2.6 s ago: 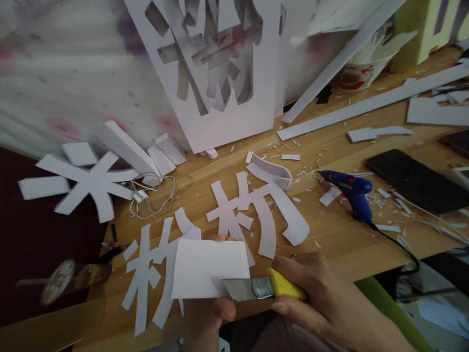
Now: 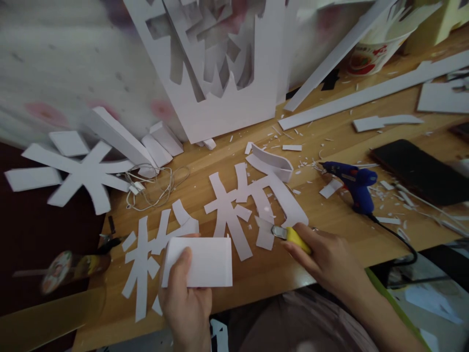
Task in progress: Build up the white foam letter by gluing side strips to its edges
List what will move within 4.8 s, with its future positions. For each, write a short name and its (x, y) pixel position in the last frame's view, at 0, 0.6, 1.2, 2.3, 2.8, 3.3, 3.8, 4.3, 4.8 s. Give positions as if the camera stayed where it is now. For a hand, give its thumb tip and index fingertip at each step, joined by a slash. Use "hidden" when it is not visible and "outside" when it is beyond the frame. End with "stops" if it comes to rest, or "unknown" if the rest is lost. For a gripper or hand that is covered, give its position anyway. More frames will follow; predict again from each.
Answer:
small rectangular white foam strip: (199, 262) (214, 261) (216, 264) (216, 274) (219, 273) (203, 260) (207, 259) (208, 258) (206, 262)
yellow utility knife: (290, 236) (268, 269) (271, 274) (274, 270) (279, 260) (276, 276) (267, 285) stops
left hand: (189, 240)/(192, 237) (200, 244)/(202, 243) (201, 243)/(204, 241) (219, 257)/(210, 251) (216, 263)/(206, 264) (187, 241)/(188, 239) (190, 245)/(191, 237) (191, 244)/(198, 236) (189, 249)/(189, 240)
right hand: (280, 250)/(293, 253) (265, 273)/(279, 265) (263, 288)/(275, 275) (267, 283)/(278, 274) (274, 269)/(285, 259) (271, 289)/(287, 284) (262, 304)/(281, 294) (257, 302)/(278, 295) (256, 302)/(274, 291)

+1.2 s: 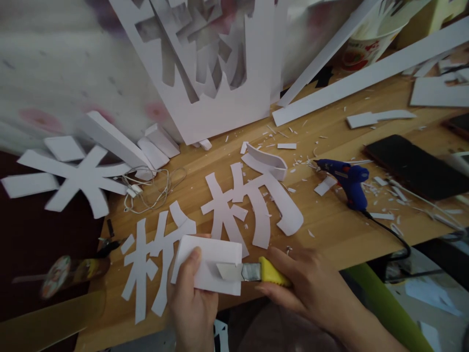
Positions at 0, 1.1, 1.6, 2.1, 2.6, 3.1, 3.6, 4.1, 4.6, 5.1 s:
small rectangular white foam strip: (208, 265) (207, 275) (211, 274) (195, 262) (198, 261) (199, 260) (197, 264) stops
yellow utility knife: (262, 273) (266, 269) (271, 259) (267, 276) (257, 285) (255, 286) (254, 285) (263, 277) (275, 267) (259, 286)
left hand: (193, 245)/(196, 243) (210, 259)/(201, 253) (208, 264)/(198, 266) (178, 244)/(180, 241) (182, 248)/(183, 239) (183, 247)/(190, 238) (180, 252)/(180, 243) (183, 251)/(182, 244) unknown
right hand: (254, 288)/(267, 274) (257, 283)/(271, 273) (264, 268)/(277, 257) (261, 288)/(279, 283) (251, 304)/(273, 292) (246, 302)/(269, 293) (246, 302)/(266, 290) (252, 292)/(269, 277) (269, 275)/(280, 269) (252, 302)/(269, 287)

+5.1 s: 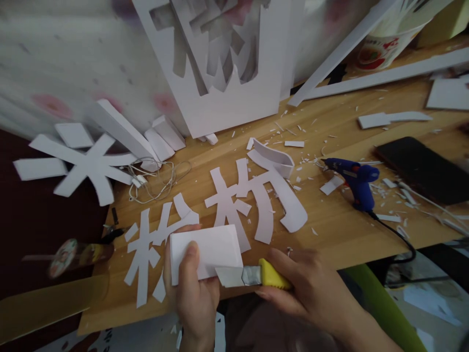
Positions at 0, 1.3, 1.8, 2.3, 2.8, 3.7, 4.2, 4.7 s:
small rectangular white foam strip: (205, 254) (217, 253) (209, 247) (221, 236) (223, 236) (206, 240) (204, 244) (204, 243)
yellow utility knife: (263, 276) (271, 271) (309, 222) (281, 234) (247, 230) (255, 265) stops
left hand: (188, 242)/(189, 232) (203, 233)/(206, 231) (200, 230)/(199, 229) (215, 230)/(216, 224) (223, 230)/(226, 228) (193, 229)/(193, 223) (190, 231)/(188, 226) (192, 232)/(191, 228)
right hand: (257, 290)/(273, 279) (267, 284)/(277, 271) (298, 226)/(307, 239) (257, 240)/(258, 232) (218, 254)/(218, 244) (240, 287)/(257, 269) (238, 285)/(259, 265) (238, 281)/(261, 260)

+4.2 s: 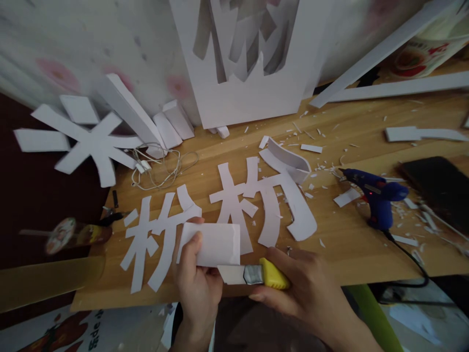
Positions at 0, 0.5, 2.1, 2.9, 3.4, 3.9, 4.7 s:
small rectangular white foam strip: (210, 244) (210, 244) (244, 249) (212, 207) (221, 208) (221, 212) (226, 211)
yellow utility knife: (265, 275) (264, 271) (276, 248) (245, 210) (243, 206) (243, 203) (299, 159)
right hand: (247, 297)/(265, 274) (246, 292)/(267, 267) (246, 263)/(246, 240) (233, 199)/(234, 202) (230, 198)/(231, 206) (229, 201)/(231, 212) (296, 169)/(293, 155)

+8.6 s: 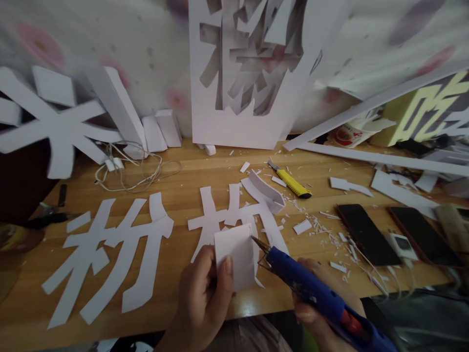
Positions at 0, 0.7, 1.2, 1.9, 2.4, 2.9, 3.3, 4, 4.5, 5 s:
small rectangular white foam strip: (234, 258) (226, 256) (229, 264) (228, 265) (225, 265) (224, 257) (221, 257) (219, 257) (214, 256) (211, 256)
blue hot glue gun: (326, 298) (324, 301) (324, 288) (317, 307) (289, 315) (279, 317) (289, 319) (281, 318) (277, 320) (270, 324)
left hand: (229, 259)/(231, 274) (218, 244)/(224, 248) (220, 249)/(224, 251) (224, 259)/(222, 279) (218, 264)/(219, 281) (216, 264)/(212, 286) (213, 260)/(217, 274) (212, 257)/(214, 275) (207, 256)/(210, 270) (205, 257)/(208, 268)
right hand: (292, 304)/(292, 288) (306, 303)/(288, 280) (310, 288)/(287, 274) (284, 308)/(286, 296) (261, 321)/(275, 295) (254, 315)/(270, 293) (264, 325)/(277, 304) (261, 332)/(281, 309) (258, 332)/(280, 311) (255, 340)/(283, 319)

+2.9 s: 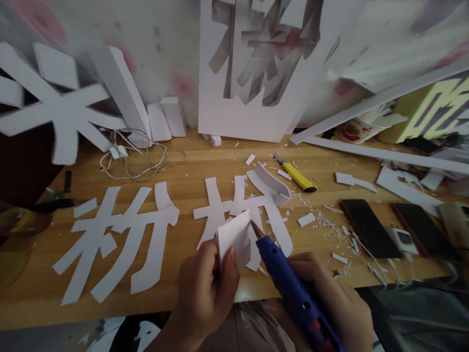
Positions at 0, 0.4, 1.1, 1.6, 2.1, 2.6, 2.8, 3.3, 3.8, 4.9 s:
small rectangular white foam strip: (234, 242) (233, 242) (230, 242) (227, 241) (223, 241) (218, 240) (215, 240) (211, 241) (208, 240) (203, 241)
blue hot glue gun: (299, 295) (309, 298) (305, 298) (304, 300) (301, 302) (299, 305) (297, 307) (298, 314) (299, 320) (294, 326)
left hand: (228, 249)/(224, 269) (225, 245)/(229, 258) (225, 242)/(225, 260) (221, 240)/(222, 255) (217, 242)/(219, 252) (212, 239)/(214, 257) (208, 235)/(208, 256) (207, 238)/(205, 259) (202, 236)/(203, 256) (194, 241)/(199, 249)
right hand: (266, 297)/(281, 277) (277, 305)/(287, 288) (277, 311)/(291, 293) (273, 310)/(290, 294) (270, 317)/(293, 301) (265, 319)/(287, 303) (267, 325)/(289, 306) (266, 324)/(289, 312) (273, 347)/(294, 323) outside/(290, 328)

